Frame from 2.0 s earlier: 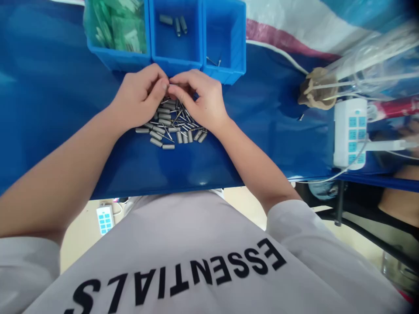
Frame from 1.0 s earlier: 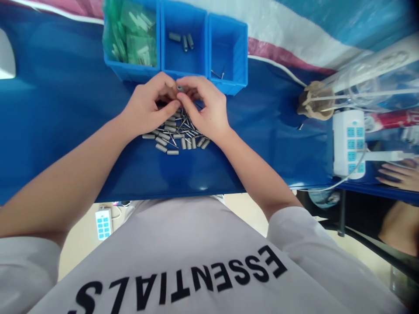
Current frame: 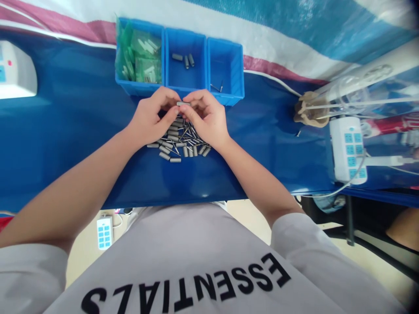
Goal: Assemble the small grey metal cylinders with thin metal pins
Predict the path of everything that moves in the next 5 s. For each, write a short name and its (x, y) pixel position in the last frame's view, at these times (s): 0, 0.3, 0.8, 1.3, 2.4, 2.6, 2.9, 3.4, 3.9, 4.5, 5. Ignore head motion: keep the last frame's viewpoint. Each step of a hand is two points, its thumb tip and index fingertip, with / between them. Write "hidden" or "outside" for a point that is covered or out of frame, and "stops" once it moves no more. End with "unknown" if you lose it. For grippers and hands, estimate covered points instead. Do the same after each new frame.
small grey metal cylinder: (183, 104) (184, 105) (182, 105) (182, 107) (176, 79) stops
pile of grey cylinders and metal pins: (179, 140) (179, 140) (179, 140) (179, 140) (174, 139) (180, 141) (181, 127) (180, 124) (178, 127) (199, 121) (180, 125)
left hand: (182, 111)/(180, 105) (180, 108)/(179, 106) (178, 108)/(176, 112) (179, 108)/(178, 116) (172, 114)/(174, 110) (183, 163)/(179, 127) (188, 144)/(183, 109) (181, 95)/(174, 118) (185, 103)/(177, 121) (157, 95)/(158, 122) (167, 102)/(162, 127)
right hand: (183, 108)/(182, 101) (183, 108)/(181, 102) (181, 111)/(179, 103) (181, 114)/(178, 108) (181, 147)/(182, 119) (188, 161)/(195, 122) (185, 139)/(184, 113) (181, 98)/(183, 110) (182, 115)/(175, 111) (163, 136)/(157, 131) (165, 131)/(153, 115)

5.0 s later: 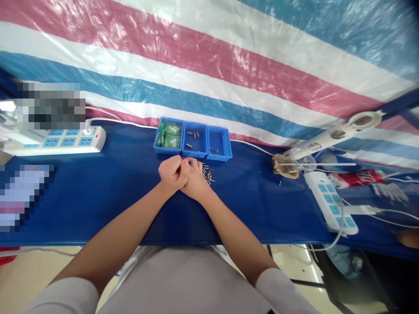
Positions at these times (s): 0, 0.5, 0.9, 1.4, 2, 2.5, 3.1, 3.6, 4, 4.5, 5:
left hand: (185, 161)/(178, 174) (191, 161)/(189, 165) (192, 159)/(193, 155) (190, 158)/(192, 155) (192, 158)/(191, 161) (192, 157)/(188, 166) (191, 156)/(190, 161) (193, 157)/(193, 162) (193, 157)/(192, 165) stops
right hand: (177, 176)/(170, 165) (181, 174)/(176, 166) (189, 163)/(185, 160) (190, 160)/(187, 160) (196, 155)/(194, 159) (194, 155)/(193, 159) (197, 154)/(195, 157) stops

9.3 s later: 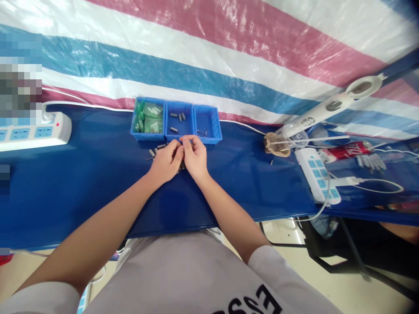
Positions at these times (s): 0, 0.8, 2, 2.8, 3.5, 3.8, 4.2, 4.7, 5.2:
left hand: (183, 148)/(182, 153) (183, 147)/(182, 153) (183, 147)/(181, 153) (183, 147)/(181, 153) (183, 148)/(182, 153) (183, 147)/(181, 153) (183, 147)/(182, 152) (179, 141)/(178, 154) (173, 138)/(175, 150)
right hand: (184, 137)/(181, 141) (184, 137)/(180, 141) (183, 137)/(180, 141) (183, 137)/(180, 141) (183, 137)/(180, 141) (183, 136)/(180, 141) (183, 136)/(180, 141) (180, 138)/(178, 142) (175, 143)/(174, 141)

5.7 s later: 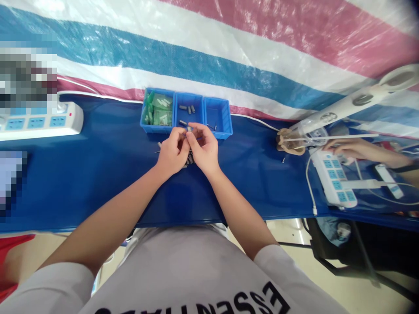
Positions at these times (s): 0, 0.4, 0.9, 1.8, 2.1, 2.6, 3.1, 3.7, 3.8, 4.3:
small grey metal cylinder: (189, 129) (186, 132) (186, 131) (185, 131) (185, 132) (185, 133) (186, 132) (183, 112) stops
left hand: (188, 139)/(188, 136) (187, 136)/(186, 135) (187, 135)/(185, 137) (183, 132)/(182, 136) (188, 137)/(187, 132) (180, 130)/(181, 138) (174, 128)/(179, 135) stops
right hand: (189, 132)/(189, 125) (190, 130)/(191, 131) (189, 130)/(189, 134) (186, 135)/(183, 127) (188, 131)/(191, 128) (186, 131)/(186, 135) (190, 129)/(190, 132) (184, 145)/(180, 143) (184, 147)/(180, 144) (192, 148)/(181, 144)

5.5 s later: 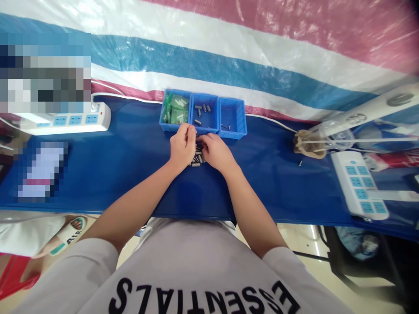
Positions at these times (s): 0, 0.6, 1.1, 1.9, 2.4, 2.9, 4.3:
right hand: (207, 147)/(197, 142) (208, 146)/(197, 143) (205, 144)/(197, 144) (206, 144)/(198, 141) (204, 144)/(199, 142) (205, 145)/(198, 142) (202, 142)/(202, 135)

